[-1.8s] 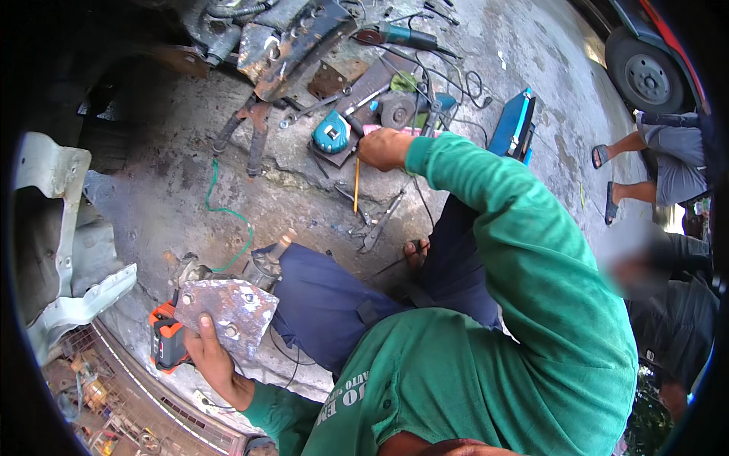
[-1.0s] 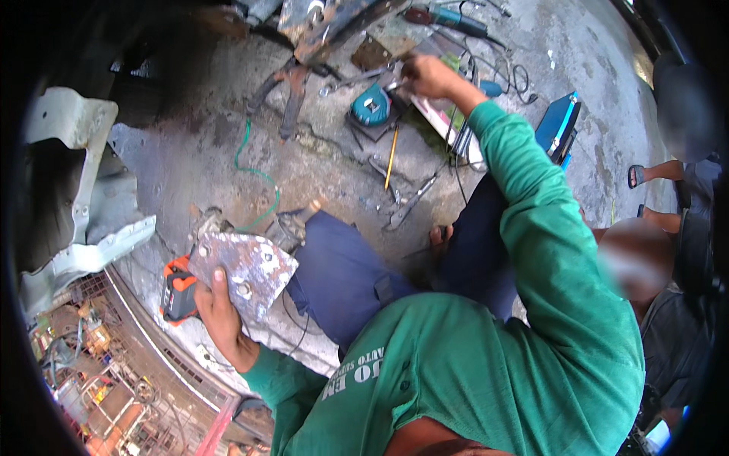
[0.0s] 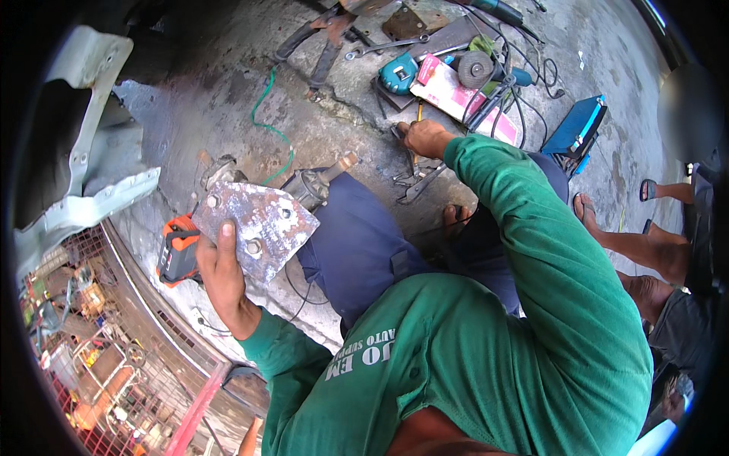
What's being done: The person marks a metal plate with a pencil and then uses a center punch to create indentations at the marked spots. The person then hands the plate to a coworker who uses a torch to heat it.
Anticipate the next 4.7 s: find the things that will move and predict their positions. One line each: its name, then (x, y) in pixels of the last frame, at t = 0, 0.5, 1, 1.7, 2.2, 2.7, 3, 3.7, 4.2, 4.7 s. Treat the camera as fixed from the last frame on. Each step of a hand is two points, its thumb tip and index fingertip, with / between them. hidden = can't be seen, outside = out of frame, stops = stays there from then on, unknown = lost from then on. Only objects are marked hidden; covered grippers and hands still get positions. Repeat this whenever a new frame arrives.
yellow pencil: (419, 114) (372, 126) (393, 146) (333, 164) (342, 199) (346, 207) (346, 216) (344, 227) (342, 230) (348, 227)
left hand: (223, 222)/(228, 209) (225, 220)/(229, 204) (233, 221)/(235, 204) (238, 227)/(238, 207) (239, 223)/(238, 203) stops
right hand: (413, 145)/(414, 142) (374, 129)/(367, 126) (388, 125)/(355, 105) (309, 193)/(300, 184) (309, 212)/(303, 205) (312, 214)/(314, 207) (311, 216)/(315, 212) (311, 219)/(310, 216) (312, 223)/(309, 220) (321, 225)/(312, 221)

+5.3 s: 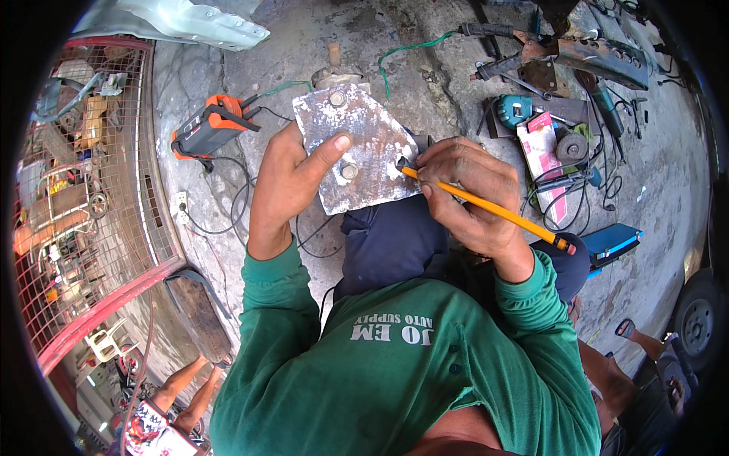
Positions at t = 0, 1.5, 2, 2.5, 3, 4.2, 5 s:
rusty metal plate mounted on a gear housing: (355, 152) (353, 150) (353, 151) (359, 149) (363, 138) (332, 153) (326, 148)
yellow pencil: (485, 205) (487, 207) (486, 204) (494, 201) (503, 167) (480, 142) (480, 142)
pink welding rod box: (543, 164) (543, 164) (543, 164) (543, 164) (543, 164) (549, 161) (564, 207)
silver hex bolt: (337, 99) (335, 98) (336, 99) (339, 97) (340, 86) (308, 102) (301, 99)
silver hex bolt: (349, 172) (347, 170) (347, 171) (352, 169) (350, 148) (317, 167) (311, 165)
left hand: (346, 136)/(345, 118) (346, 135)/(343, 118) (345, 135)/(343, 116) (348, 132)/(348, 117) (342, 117)/(346, 111) (315, 130)/(316, 121) (310, 130)/(308, 120)
right hand: (432, 187)/(433, 181) (433, 188)/(433, 181) (431, 186)/(435, 181) (440, 175)/(447, 174) (492, 190)/(497, 186) (531, 123)/(529, 121) (504, 155)/(503, 152)

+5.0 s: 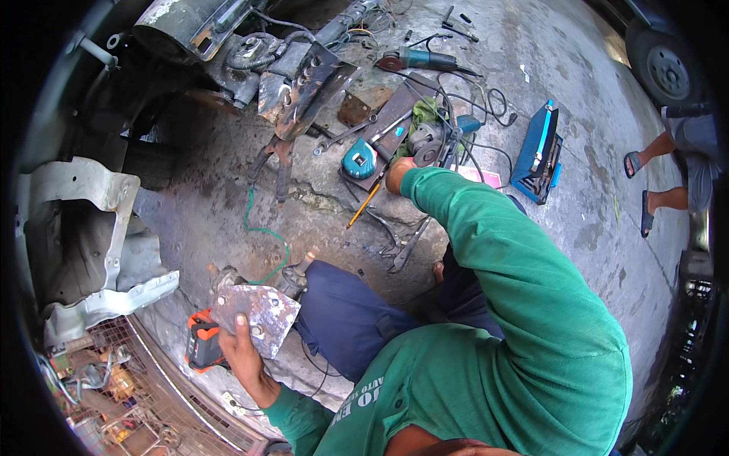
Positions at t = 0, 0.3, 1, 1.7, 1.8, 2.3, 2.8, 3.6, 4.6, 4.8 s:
pink welding rod box: (461, 177) (450, 178) (444, 181) (428, 174) (428, 186) (421, 190) (432, 182) (429, 177) (387, 213) (387, 213)
right hand: (400, 186)/(399, 184) (403, 192)/(402, 191) (408, 181)/(413, 174) (405, 167)/(409, 166) (401, 162)/(407, 159) (399, 165)/(406, 157) (409, 166)/(413, 156) (402, 153)/(404, 157) (377, 127)/(374, 120) (545, 79)/(544, 70)

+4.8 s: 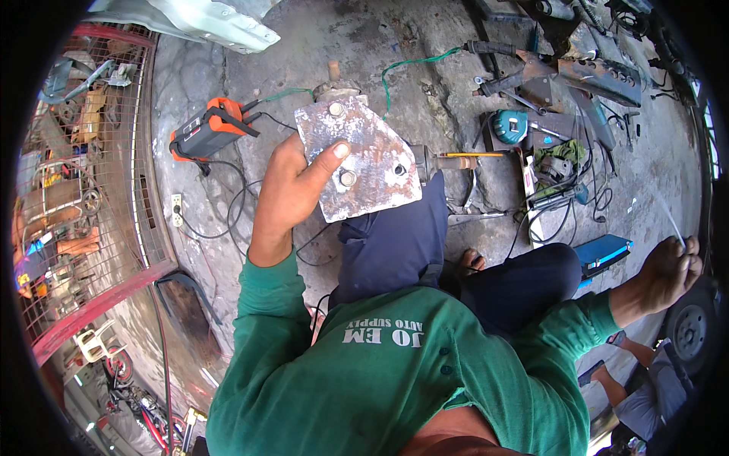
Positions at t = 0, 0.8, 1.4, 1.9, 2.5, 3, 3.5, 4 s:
thin gray welding rod: (669, 219) (562, 201) (481, 270) (476, 269) (473, 270) (472, 268) (479, 265) (489, 266)
right hand: (681, 256)/(685, 253) (442, 191)/(438, 183) (422, 197)/(427, 191) (419, 196)/(424, 189) (417, 192)/(421, 188) (417, 194)/(423, 188) (422, 197)/(422, 190) (425, 202)/(427, 195)

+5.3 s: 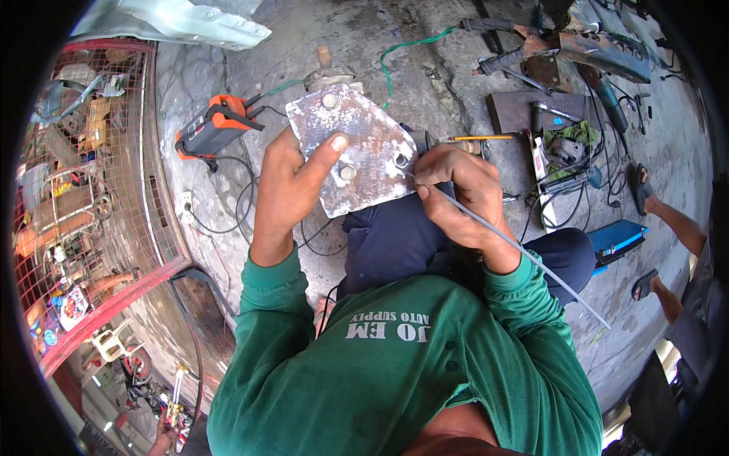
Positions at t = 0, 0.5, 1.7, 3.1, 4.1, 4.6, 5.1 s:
rusty metal plate mounted on a gear housing: (350, 152) (349, 151) (351, 147) (328, 149) (322, 168) (324, 177) (325, 174)
thin gray welding rod: (509, 241) (502, 238) (441, 84) hidden hidden hidden hidden
silver hex bolt: (346, 172) (347, 173) (351, 164) (326, 165) (314, 183) stops
left hand: (342, 136)/(339, 121) (342, 136)/(340, 121) (330, 140)/(301, 112) (291, 144)/(271, 108) (287, 153)/(268, 111) (298, 157)/(264, 107) (309, 154)/(268, 100)
right hand: (424, 188)/(430, 182) (424, 181)/(428, 177) (506, 127)/(517, 131) (296, 100)/(302, 90) (291, 117)/(292, 108) (294, 139)/(277, 124) (305, 130)/(291, 117)

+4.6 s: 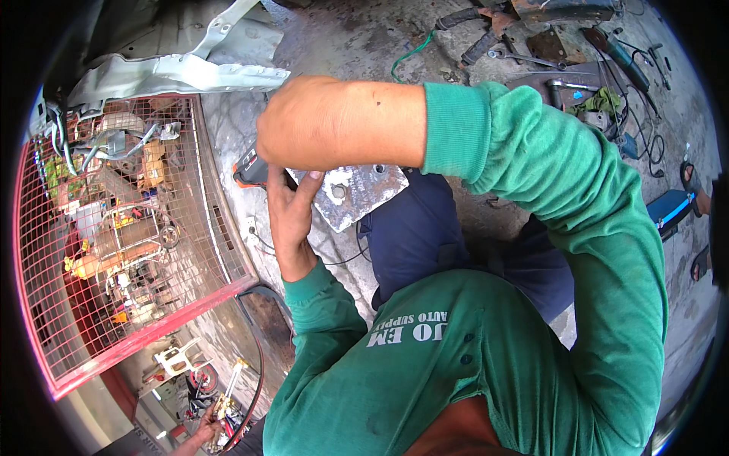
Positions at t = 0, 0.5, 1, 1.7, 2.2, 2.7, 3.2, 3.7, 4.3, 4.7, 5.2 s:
rusty metal plate mounted on a gear housing: (347, 182) (348, 180) (346, 174) (347, 173) (348, 174) (346, 164) (323, 149) (326, 153) (330, 155) (333, 155) (350, 163)
silver hex bolt: (338, 192) (341, 190) (342, 188) (343, 187) (342, 187) (342, 181) hidden hidden hidden hidden (451, 79)
left hand: (320, 168)/(292, 134) (328, 165)/(294, 128) (332, 164)/(297, 126) (330, 161)/(301, 128) (331, 159)/(302, 126) (313, 146)/(305, 128) (309, 148)/(300, 130) (322, 157)/(305, 132) (323, 156)/(306, 131) stops
right hand: (312, 155)/(300, 146) (319, 146)/(310, 139) (326, 146)/(316, 138) (320, 139)/(316, 130) (322, 141)/(320, 132) (317, 127)/(343, 122) (350, 185)/(341, 169) (343, 197)/(333, 186) (355, 188)/(350, 174) (351, 185)/(337, 176) (444, 70)/(442, 90)

